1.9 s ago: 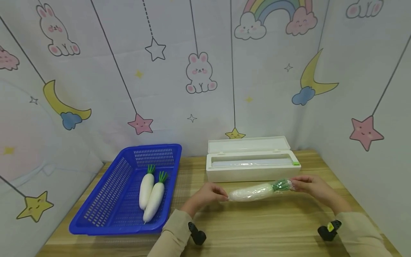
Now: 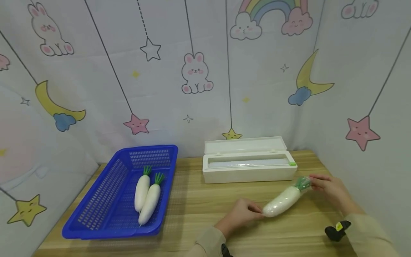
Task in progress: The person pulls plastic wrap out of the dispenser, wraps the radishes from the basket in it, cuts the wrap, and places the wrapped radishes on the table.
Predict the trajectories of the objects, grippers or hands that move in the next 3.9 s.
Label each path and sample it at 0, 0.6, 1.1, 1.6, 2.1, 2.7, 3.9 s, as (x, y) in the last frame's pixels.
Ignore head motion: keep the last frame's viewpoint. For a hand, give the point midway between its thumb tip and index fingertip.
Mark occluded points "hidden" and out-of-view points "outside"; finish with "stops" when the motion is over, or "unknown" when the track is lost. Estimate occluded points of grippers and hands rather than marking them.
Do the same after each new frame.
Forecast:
white radish with green top: (286, 199) (321, 203) (331, 203) (333, 203) (333, 204) (334, 202) hidden
left hand: (259, 213) (308, 226) (329, 230) (333, 230) (329, 230) (263, 190) (211, 167)
right hand: (303, 176) (315, 170) (319, 170) (321, 173) (318, 167) (300, 152) (278, 165)

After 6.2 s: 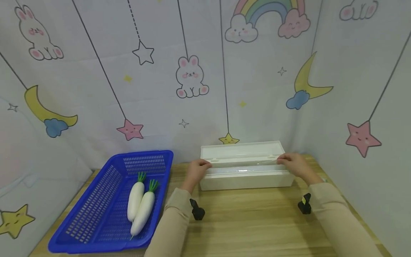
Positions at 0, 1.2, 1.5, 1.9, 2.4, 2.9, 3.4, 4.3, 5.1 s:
clear plastic wrap sheet: (244, 167) (244, 157) (245, 155) (245, 151) (245, 147) (245, 142) (245, 138) (249, 159) (252, 199)
left hand: (209, 164) (205, 151) (205, 146) (203, 139) (202, 131) (201, 122) (199, 115) (197, 155) (203, 226)
right hand: (272, 160) (276, 144) (277, 139) (278, 131) (280, 123) (281, 114) (284, 105) (305, 152) (317, 224)

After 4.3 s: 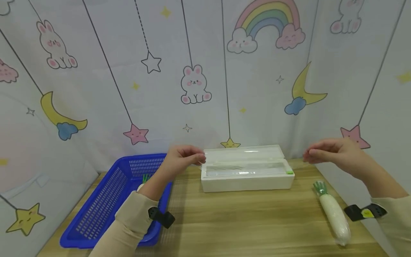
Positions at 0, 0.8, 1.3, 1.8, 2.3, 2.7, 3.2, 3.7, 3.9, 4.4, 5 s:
white radish with green top: (141, 187) (141, 187) (141, 187) (141, 187) (141, 187) (141, 187) (141, 187) (141, 187) (141, 187) (141, 187) (145, 196)
clear plastic wrap sheet: (250, 160) (254, 198) (253, 210) (254, 214) stops
left hand: (201, 156) (207, 224) (207, 246) (208, 256) outside (207, 255) (164, 184) (152, 178) (151, 178) (142, 181) (138, 190)
right hand: (302, 154) (316, 222) (306, 243) (300, 251) (298, 254) stops

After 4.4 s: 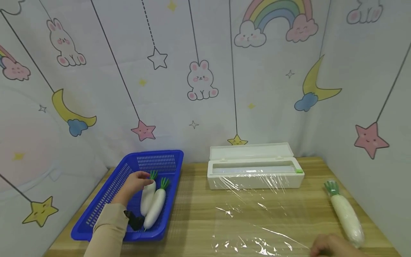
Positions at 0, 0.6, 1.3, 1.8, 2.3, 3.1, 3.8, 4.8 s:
white radish with green top: (148, 196) (149, 194) (149, 194) (150, 177) (177, 152) (256, 200) (264, 226) (264, 227)
left hand: (149, 178) (145, 186) (145, 190) (146, 172) (174, 151) (242, 200) (254, 224) (241, 219)

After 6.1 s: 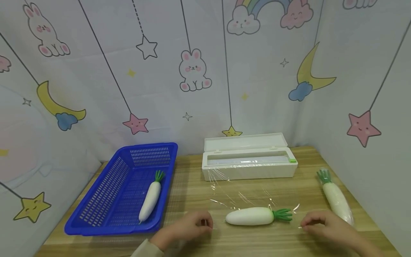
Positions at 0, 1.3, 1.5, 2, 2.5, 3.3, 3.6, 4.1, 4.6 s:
white radish with green top: (256, 216) (256, 216) (256, 216) (254, 216) (254, 212) (253, 203) (253, 200) (252, 195) (252, 193)
clear plastic wrap sheet: (254, 201) (253, 199) (253, 199) (252, 197) (252, 194) (251, 189) (251, 187) (251, 184) (251, 183)
left hand: (208, 228) (209, 212) (213, 208) (238, 222) (239, 215) (238, 204) (237, 201) (236, 194) (236, 190)
right hand: (297, 225) (293, 204) (292, 195) (262, 215) (261, 210) (255, 201) (254, 198) (254, 192) (254, 187)

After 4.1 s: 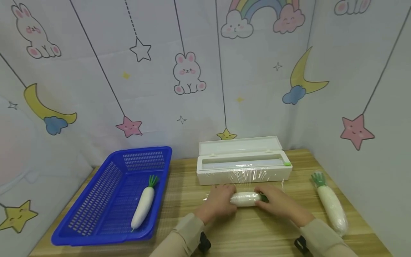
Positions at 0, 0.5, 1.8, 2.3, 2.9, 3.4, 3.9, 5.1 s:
white radish with green top: (247, 199) (247, 196) (258, 182) stops
small green slide cutter: (288, 164) (288, 164) (288, 164) (287, 163) (287, 165) (285, 165) (250, 166) (201, 170)
left hand: (231, 198) (231, 194) (273, 165) (283, 163) (281, 163) (278, 164) (246, 165) (197, 166)
right hand: (250, 196) (249, 191) (282, 164) stops

